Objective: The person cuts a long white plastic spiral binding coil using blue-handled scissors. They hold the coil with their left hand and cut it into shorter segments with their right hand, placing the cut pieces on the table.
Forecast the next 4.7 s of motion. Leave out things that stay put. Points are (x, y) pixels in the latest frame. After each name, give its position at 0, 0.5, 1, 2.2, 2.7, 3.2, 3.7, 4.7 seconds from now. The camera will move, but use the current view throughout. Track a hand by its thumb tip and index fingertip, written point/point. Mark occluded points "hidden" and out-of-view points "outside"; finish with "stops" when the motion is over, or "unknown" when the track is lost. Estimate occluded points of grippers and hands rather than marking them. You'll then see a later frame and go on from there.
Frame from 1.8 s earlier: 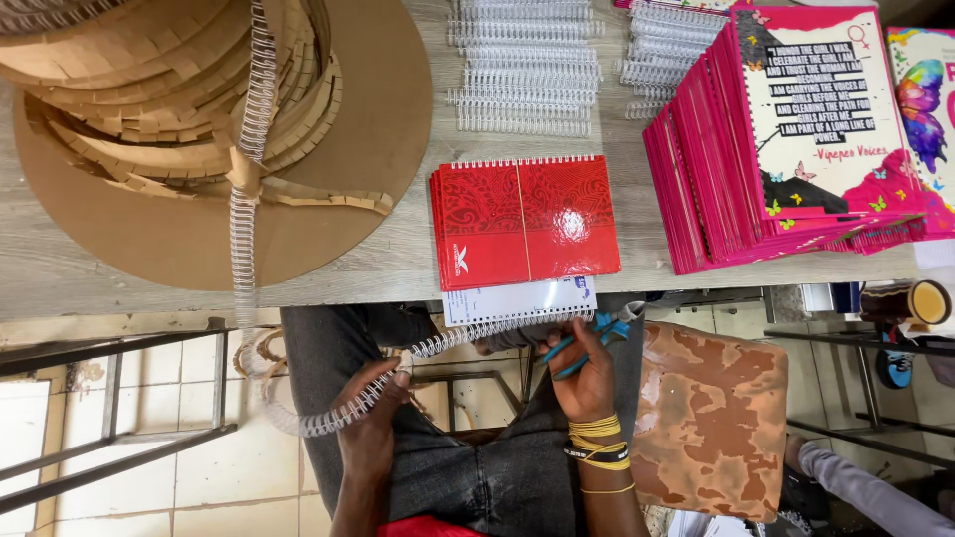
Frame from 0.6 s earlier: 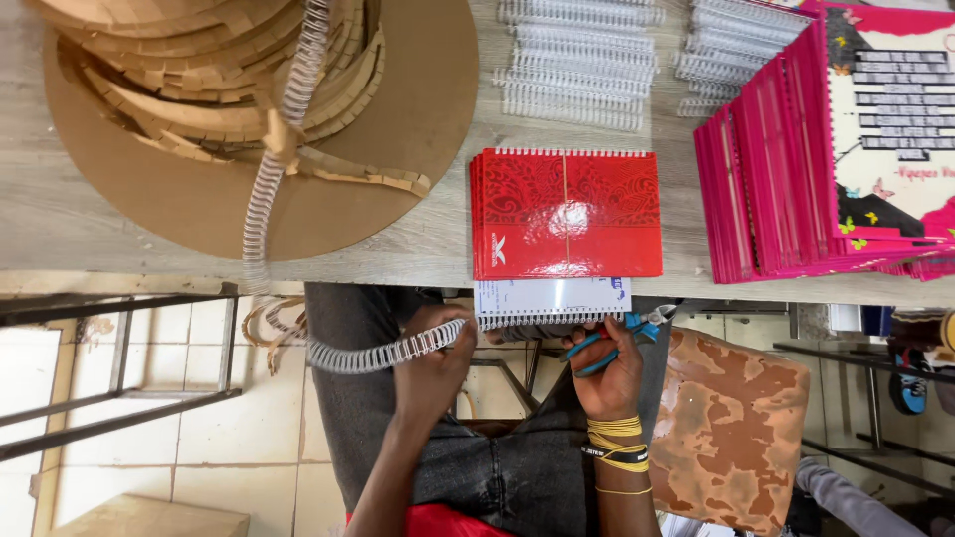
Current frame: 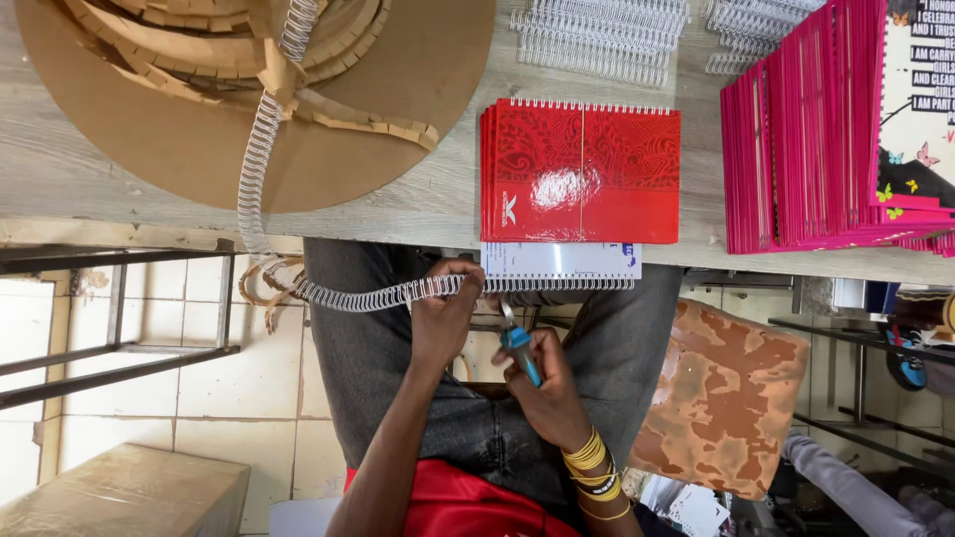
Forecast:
long white spiral binding coil: (301, 286) (294, 289) (290, 291) (282, 283) (257, 271) (258, 259) (248, 248) (333, 246)
blue-handled cutters: (516, 342) (503, 333) (503, 325) (601, 306) (689, 356) (576, 62) (646, 101) (646, 319)
short white coil segment: hidden hidden hidden (573, 284) (663, 313) (584, 35) (593, 55) hidden
left hand: (476, 275)/(481, 279) (476, 280)/(484, 278) (482, 279)/(488, 276) (502, 291)/(511, 278) (483, 283)/(486, 271) (481, 290)/(484, 278) (434, 286)/(442, 264) (465, 306)/(474, 307)
right hand: (509, 366)/(509, 353) (501, 362)/(502, 352) (489, 340)/(500, 326) (585, 295)/(576, 295) (659, 313)/(650, 332) (591, 91)/(592, 49) (611, 113)/(628, 123) (631, 302)/(627, 287)

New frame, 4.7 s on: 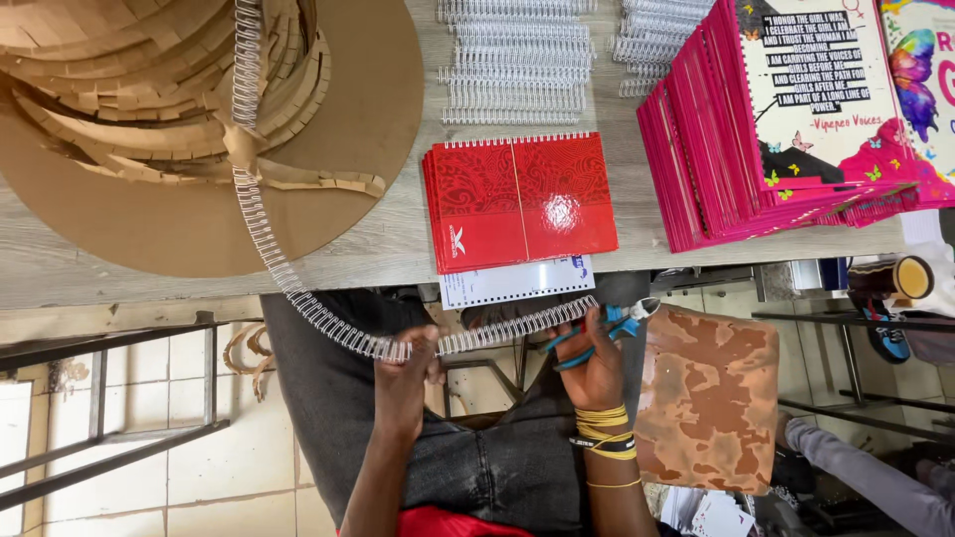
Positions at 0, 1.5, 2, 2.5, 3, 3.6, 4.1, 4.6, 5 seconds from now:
long white spiral binding coil: (298, 298) (280, 247) (279, 249) (280, 250) (279, 256) (278, 254) (274, 238) (266, 243) (279, 229)
blue-handled cutters: (609, 325) (528, 361) (470, 365) (471, 357) (468, 358) (564, 326) (566, 318) (704, 319) (521, 116)
short white coil segment: hidden hidden hidden hidden (528, 301) (522, 305) (526, 302) (651, 272) (495, 106)
left hand: (433, 337)/(442, 338) (443, 308)/(452, 315) (443, 301)/(448, 315) (442, 304)/(447, 312) (463, 312)/(460, 310) (464, 315)/(457, 309) (465, 323)/(461, 312) (437, 322)/(438, 315) (436, 331)/(439, 317)
right hand: (592, 311)/(587, 298) (508, 372)/(509, 365) (471, 396)/(467, 376) (459, 376)/(463, 358) (449, 373)/(456, 379) (551, 308)/(543, 313) (550, 300)/(543, 308) (648, 310)/(640, 273) (539, 128)/(533, 113)

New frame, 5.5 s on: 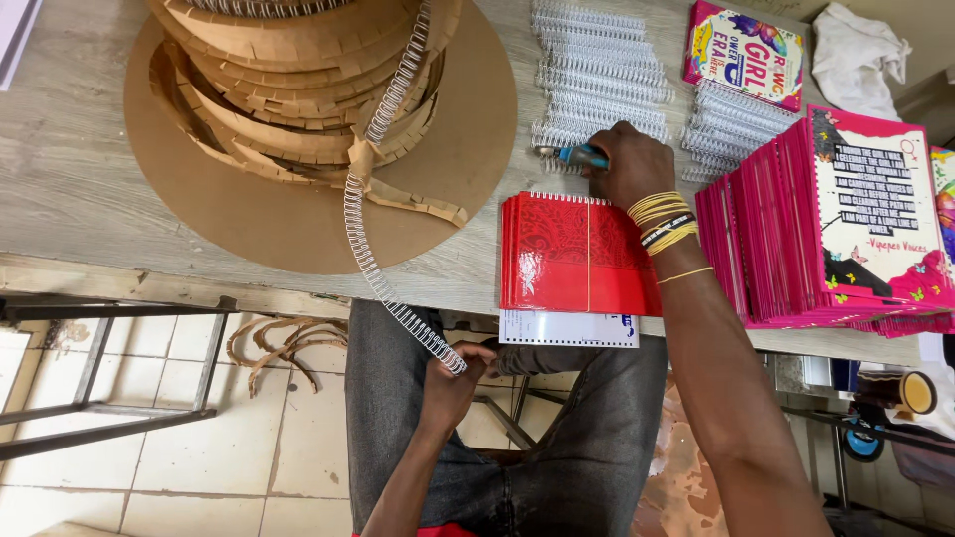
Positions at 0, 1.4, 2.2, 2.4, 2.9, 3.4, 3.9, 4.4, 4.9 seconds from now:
long white spiral binding coil: (357, 231) (490, 259) (431, 249) (419, 243) (432, 225) (441, 217) (441, 211) (445, 213) (450, 214)
blue-handled cutters: (577, 155) (690, 469) (637, 374) (635, 376) (635, 372) (622, 390) (507, 400) (508, 397) (502, 394)
short white coil segment: (575, 149) (609, 186) hidden hidden hidden hidden hidden hidden hidden
left hand: (484, 365)/(494, 358) (475, 285)/(469, 262) (468, 325)/(485, 341) (471, 341)/(476, 333) (488, 340)/(481, 330) (487, 343)/(479, 340) (488, 338)/(484, 342) (490, 335)/(487, 342) (518, 347)/(510, 339)
right hand: (592, 177)/(591, 152) (658, 466)/(651, 467) (622, 358)/(613, 352) (619, 360)/(611, 351) (617, 350)/(609, 352) (615, 372)/(598, 369) (501, 433)/(512, 419) (495, 411)/(504, 400) (479, 404)/(490, 421)

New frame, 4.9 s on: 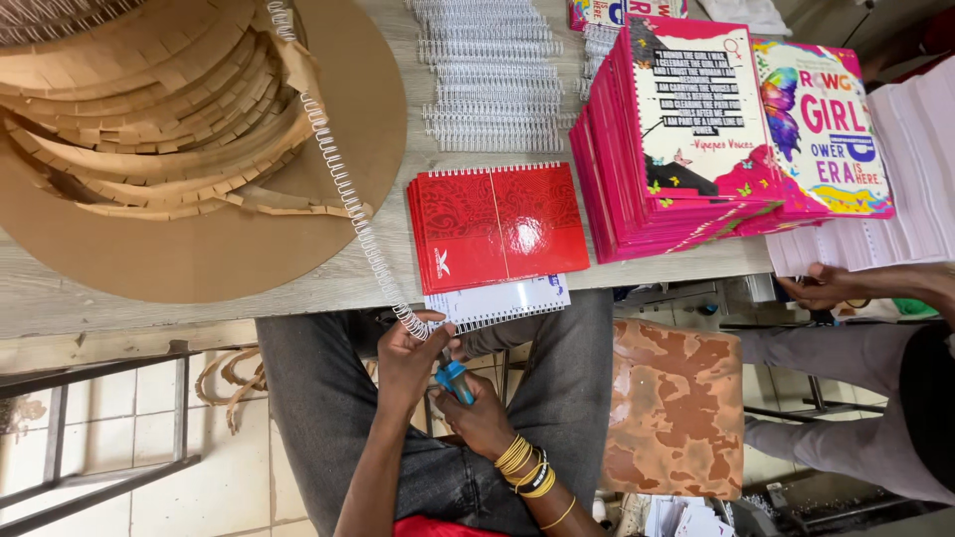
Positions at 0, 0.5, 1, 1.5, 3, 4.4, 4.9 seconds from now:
long white spiral binding coil: (354, 209) (347, 196) (360, 199) (358, 210) (355, 192) (360, 212) (373, 207)
blue-handled cutters: (451, 376) (447, 373) (446, 376) (534, 340) (498, 146) (506, 345) (486, 346)
short white coil segment: hidden hidden (509, 317) (504, 323) (482, 136) (486, 139) hidden
left hand: (452, 328)/(445, 321) (446, 321)/(446, 316) (447, 323)/(449, 313) (445, 327)/(443, 314) (408, 311)/(425, 316) (408, 328)/(460, 316) (431, 338)/(480, 309)
right hand: (430, 391)/(443, 405) (427, 384)/(433, 395) (428, 386)/(436, 401) (512, 329)/(512, 330) (520, 159)/(514, 144) (476, 351)/(481, 365) (458, 359)/(460, 347)

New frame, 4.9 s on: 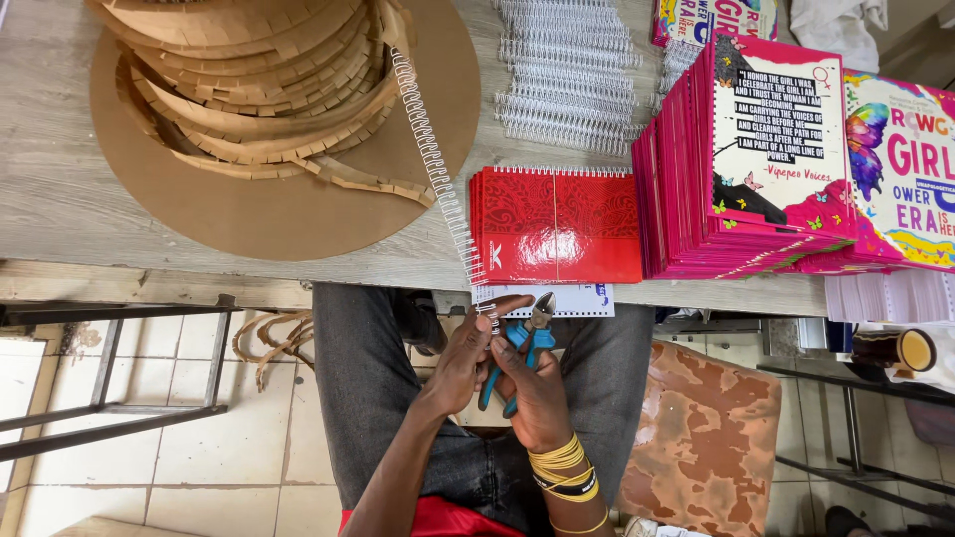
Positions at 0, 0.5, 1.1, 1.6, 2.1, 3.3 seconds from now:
long white spiral binding coil: (442, 186) (435, 173) (54, 85) (177, 131) (233, 152) (393, 166)
blue-handled cutters: (527, 339) (517, 338) (496, 376) (496, 364) (478, 364) (522, 373)
left hand: (482, 319)/(530, 300) (475, 317)/(495, 301) outside unknown
right hand: (498, 347)/(501, 335) (492, 342)/(485, 321) (472, 379)/(469, 381) (474, 368)/(469, 366) (458, 370)/(454, 371) (501, 375)/(490, 375)

